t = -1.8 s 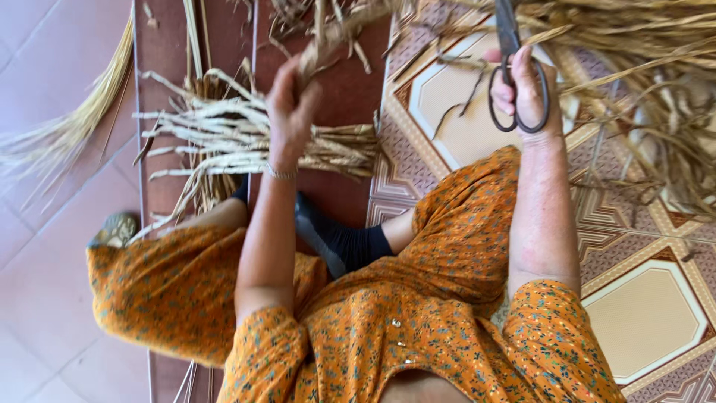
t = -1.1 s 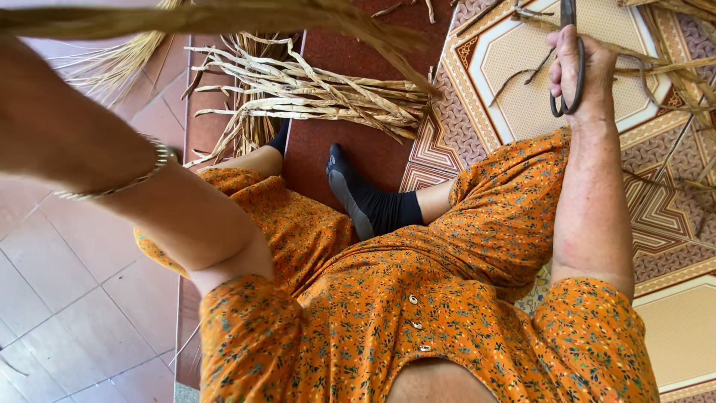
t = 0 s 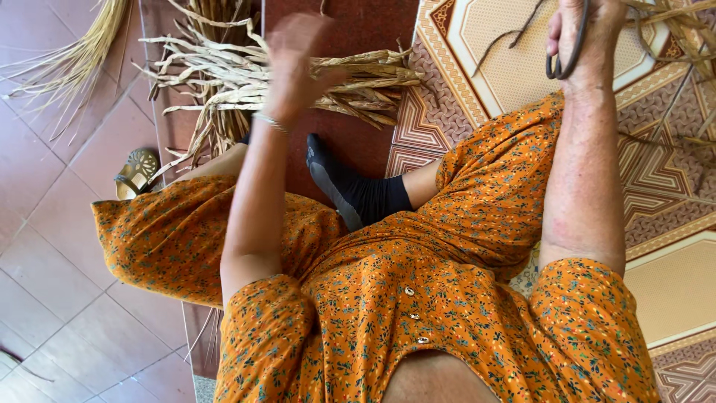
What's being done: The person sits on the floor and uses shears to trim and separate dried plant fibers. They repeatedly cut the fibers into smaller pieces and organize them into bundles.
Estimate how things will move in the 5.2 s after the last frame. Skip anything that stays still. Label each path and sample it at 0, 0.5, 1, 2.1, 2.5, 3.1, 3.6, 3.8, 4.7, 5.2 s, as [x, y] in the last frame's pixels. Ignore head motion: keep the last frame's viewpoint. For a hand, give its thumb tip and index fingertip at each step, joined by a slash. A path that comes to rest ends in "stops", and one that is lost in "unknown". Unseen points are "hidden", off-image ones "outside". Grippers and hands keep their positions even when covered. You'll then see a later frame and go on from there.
large dark metal shears: [571, 22] [581, 31] [690, 25] outside outside outside outside outside outside outside
left hand: [334, 72]/[312, 23] [363, 89]/[361, 72] [441, 64]/[447, 61] [575, 47]/[619, 46] [528, 12]/outside outside outside outside outside outside
right hand: outside/[560, 12] outside/[571, 15] outside outside outside outside outside outside outside outside

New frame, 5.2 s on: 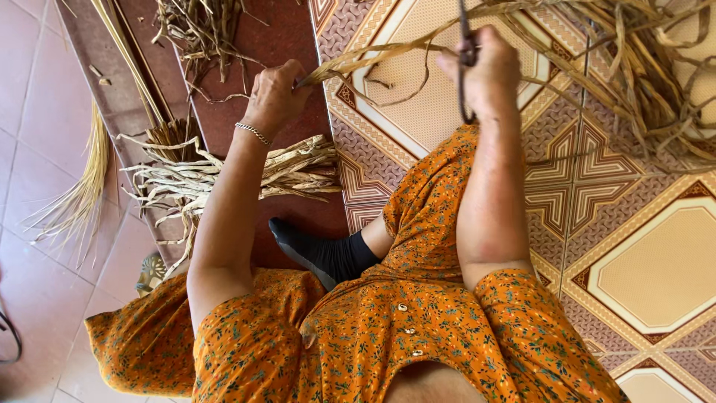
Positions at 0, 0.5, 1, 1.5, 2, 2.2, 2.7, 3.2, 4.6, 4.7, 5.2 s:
large dark metal shears: [467, 50] [360, 113] [619, 100] [561, 19] [580, 32] [602, 24] [630, 57] [400, 78] [415, 51] [413, 52] [443, 58]
small bunch of long tan fiber strands: [386, 50] [379, 33] [362, 13] [419, 26] [436, 21] [426, 17] [339, 5] outside [386, 17] [384, 17] [328, 3]
left hand: [309, 84]/[300, 80] [291, 74]/[288, 75] [306, 77]/[307, 76] [399, 80]/[404, 83] [449, 77]/[428, 70] [434, 59]/[425, 64] [350, 29]/[349, 33] [369, 23]/[370, 33] [391, 39]/[400, 44] [389, 40]/[398, 43] [349, 9]/[353, 9]
right hand: [440, 56]/[461, 50] [362, 130]/[361, 122] [599, 125]/[591, 149] outside outside/[580, 2] outside [613, 32]/[632, 17] [390, 86]/[397, 69] [385, 69]/[392, 63] [386, 68]/[391, 62] [423, 54]/[421, 51]

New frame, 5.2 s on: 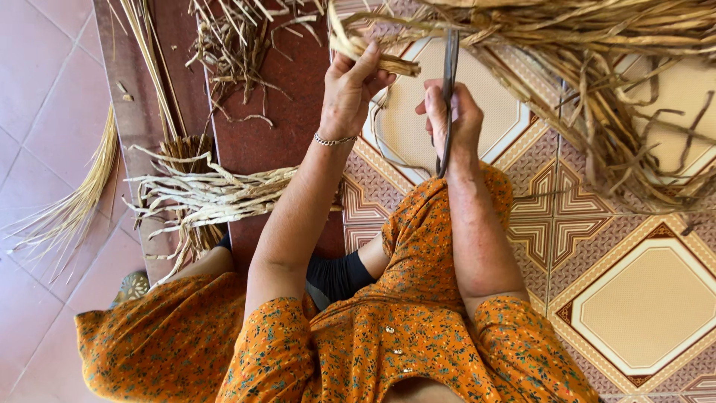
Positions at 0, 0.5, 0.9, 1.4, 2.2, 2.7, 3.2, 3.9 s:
large dark metal shears: [449, 95] [432, 108] [431, 105] [432, 103] [432, 103] [456, 93] [457, 95] [408, 102]
small bunch of long tan fiber strands: [349, 43] [343, 50] [353, 55] [359, 52] [360, 50] [352, 71] [362, 79] [372, 129]
left hand: [371, 48]/[374, 48] [371, 48]/[372, 46] [384, 57]/[385, 51] [391, 54]/[393, 53] [384, 59]/[385, 58] [371, 78]/[369, 64] [390, 94]/[397, 88] [364, 178]/[367, 169]
right hand: [432, 90]/[429, 89] [422, 98]/[415, 99] [422, 96]/[416, 94] [435, 94]/[413, 114] [456, 92]/[424, 109] [433, 89]/[430, 81] [441, 89]/[431, 90] [381, 101]/[382, 98]

